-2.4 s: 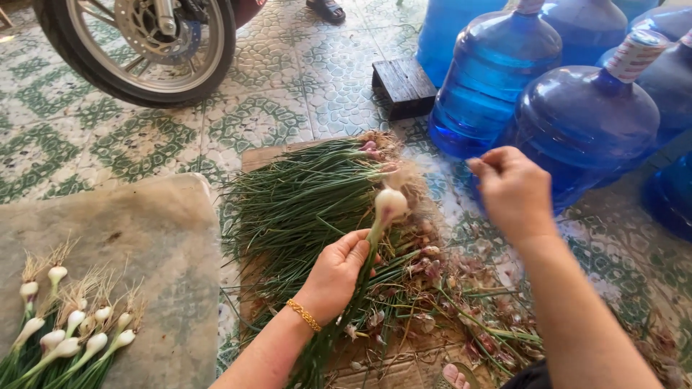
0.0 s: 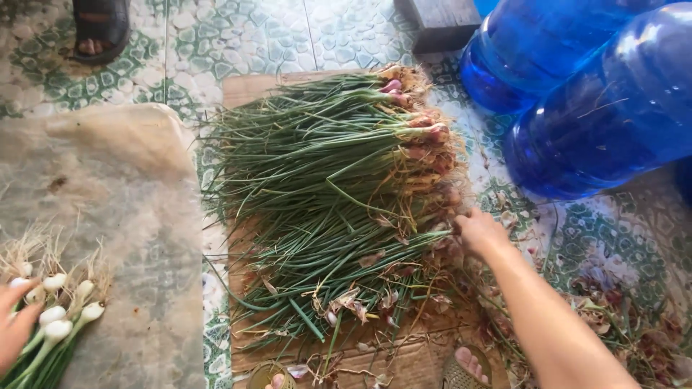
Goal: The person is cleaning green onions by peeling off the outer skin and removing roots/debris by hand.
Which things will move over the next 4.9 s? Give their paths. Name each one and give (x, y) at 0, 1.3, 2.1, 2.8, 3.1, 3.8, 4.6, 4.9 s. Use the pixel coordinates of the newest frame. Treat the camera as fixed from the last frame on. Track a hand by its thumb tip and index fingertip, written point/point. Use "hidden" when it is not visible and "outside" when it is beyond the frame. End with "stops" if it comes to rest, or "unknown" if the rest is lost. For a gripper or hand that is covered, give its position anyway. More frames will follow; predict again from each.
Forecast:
green onion with white bulb: (389, 246) (417, 319) (416, 307) (413, 343) (415, 337) (409, 342) (416, 347) (420, 360)
left hand: (53, 289)/(55, 263) (438, 323)/(438, 307) (435, 308)/(441, 284) (433, 288)/(440, 272) (444, 300)/(444, 280) (444, 302)/(448, 288) (422, 286)/(444, 275) (439, 301)/(458, 291)
right hand: (463, 237)/(457, 229) (486, 256)/(485, 259) (494, 271)/(494, 285) (472, 284)/(455, 268) (455, 283)/(452, 287) (524, 229)/(528, 232) (477, 282)/(456, 270) (482, 297)/(473, 320)

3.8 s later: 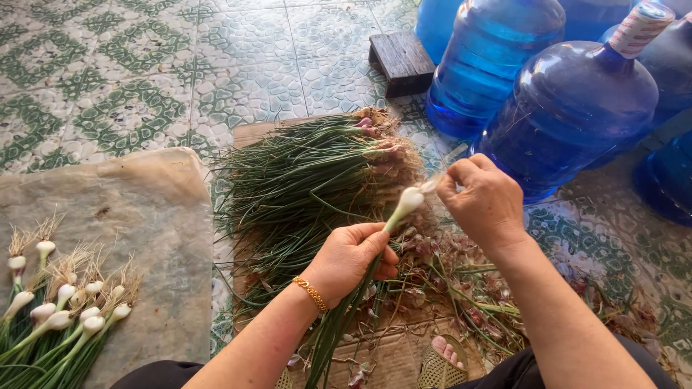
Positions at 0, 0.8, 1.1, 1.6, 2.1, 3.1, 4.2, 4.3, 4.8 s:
green onion with white bulb: (364, 270) (362, 261) (361, 262) (355, 247) (348, 233) (294, 180) outside outside hidden
left hand: (384, 231)/(392, 229) (366, 219)/(383, 214) (375, 224)/(391, 221) (372, 207)/(384, 203) (366, 226)/(375, 221) (272, 133)/(264, 135) outside outside (173, 208)/(172, 181)
right hand: (443, 181)/(448, 184) (394, 204)/(386, 204) (394, 208)/(392, 227) (484, 146)/(481, 154) (516, 134)/(525, 142) (404, 218)/(401, 221) (414, 231)/(417, 237) (412, 240)/(412, 237) (408, 220)/(410, 214)

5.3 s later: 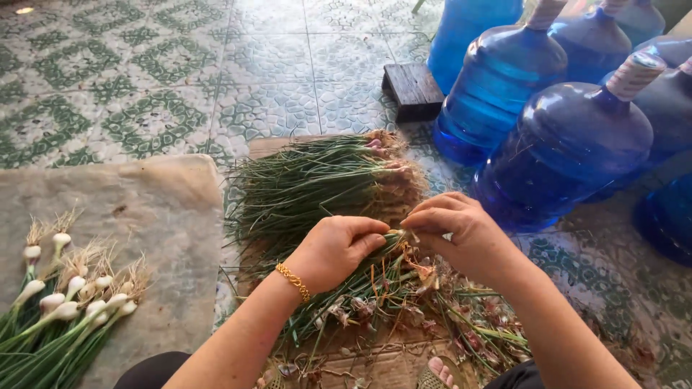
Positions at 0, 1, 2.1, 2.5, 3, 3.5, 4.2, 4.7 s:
green onion with large pinkish bulb: (365, 259) (348, 233) (368, 271) (359, 273) (359, 256) (358, 267) (366, 274) (366, 280)
left hand: (381, 242)/(391, 234) (353, 222)/(362, 212) (394, 242)/(387, 224) (371, 234)/(376, 228) (372, 223)/(373, 212) (385, 241)/(373, 227) (398, 249)/(384, 223) (391, 254)/(382, 231)
right hand: (409, 242)/(406, 226) (529, 150)/(522, 161) (399, 215)/(393, 220) (459, 200)/(462, 202) (415, 221)/(406, 201) (393, 230)/(386, 235) (409, 239)/(408, 230) (414, 224)/(418, 233)

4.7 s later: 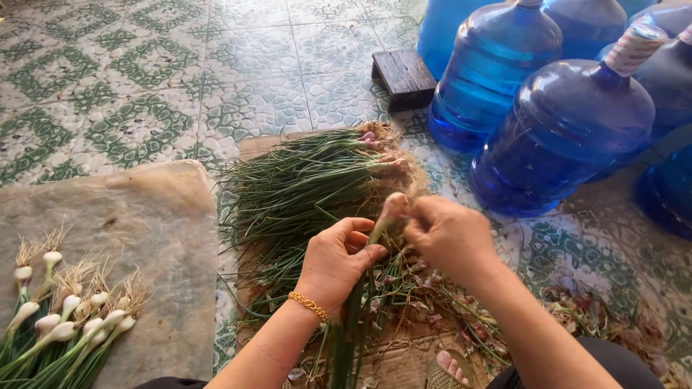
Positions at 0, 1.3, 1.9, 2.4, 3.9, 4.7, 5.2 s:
green onion with large pinkish bulb: (360, 281) (354, 257) (347, 244) (357, 252) (338, 228) (313, 204) (315, 209)
left hand: (385, 253)/(375, 229) (359, 216)/(350, 210) (335, 203)/(331, 198) (347, 215)/(342, 210) (330, 181)/(310, 185) (272, 155)/(259, 159) (279, 157)/(269, 160)
right hand: (407, 220)/(412, 228) (371, 251)/(371, 255) (423, 239)/(416, 224) (383, 261)/(384, 256) (369, 267)/(369, 263) (395, 262)/(391, 254) (387, 243)/(387, 231)

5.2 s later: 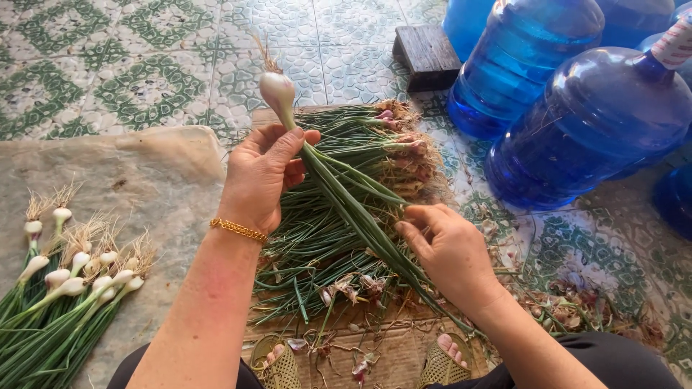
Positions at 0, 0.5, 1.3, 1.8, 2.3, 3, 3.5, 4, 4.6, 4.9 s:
green onion with large pinkish bulb: (333, 186) (334, 185) (299, 157) (300, 160) (292, 152) (281, 159) (262, 152) (252, 160) (365, 245) (372, 250)
left hand: (300, 127)/(288, 131) (301, 126)/(286, 130) (237, 116)/(230, 108) (235, 108)/(226, 111) (233, 92)/(232, 92) (222, 108)/(224, 105) (190, 111)/(186, 108) (178, 115)/(176, 111) (369, 208)/(365, 198) (376, 217)/(372, 191)
right hand: (403, 226)/(404, 215) (419, 207)/(407, 207) (485, 203)/(474, 194) (417, 235)/(409, 228) (441, 231)/(433, 230) (434, 221)/(423, 215) (415, 245)/(409, 252) (432, 219)/(428, 222) (376, 208)/(381, 193) (383, 208)/(377, 201)

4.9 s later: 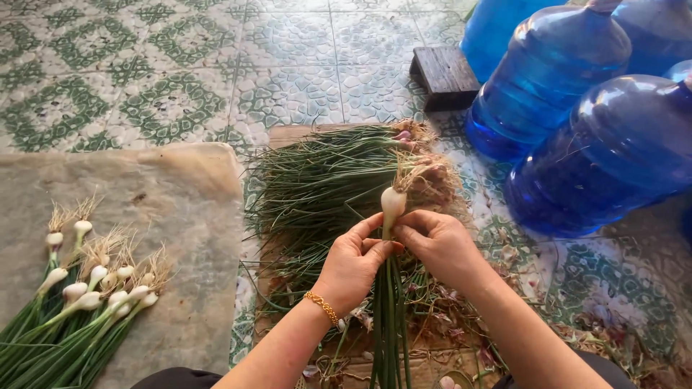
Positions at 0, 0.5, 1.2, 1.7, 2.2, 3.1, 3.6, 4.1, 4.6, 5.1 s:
green onion with large pinkish bulb: (387, 279) (390, 280) (393, 278) (382, 278) (378, 290) (241, 189) (157, 243) (107, 275) hidden hidden
green onion with brown-skinned bulb: hidden hidden hidden hidden hidden hidden hidden (391, 282) (407, 232) (395, 265)
left hand: (392, 245)/(388, 217) (390, 245)/(383, 213) (393, 249)/(388, 214) (383, 240)/(392, 212) (392, 265)/(403, 236) (168, 124)/(167, 99) unknown
right hand: (399, 236)/(394, 229) (403, 227)/(402, 227) (401, 230)/(401, 230) (431, 227)/(413, 219) (421, 224)/(424, 224) (538, 220)/(541, 192) (445, 250)/(443, 244) (440, 258)/(451, 267) (430, 221)/(423, 209) (416, 243)/(401, 236)

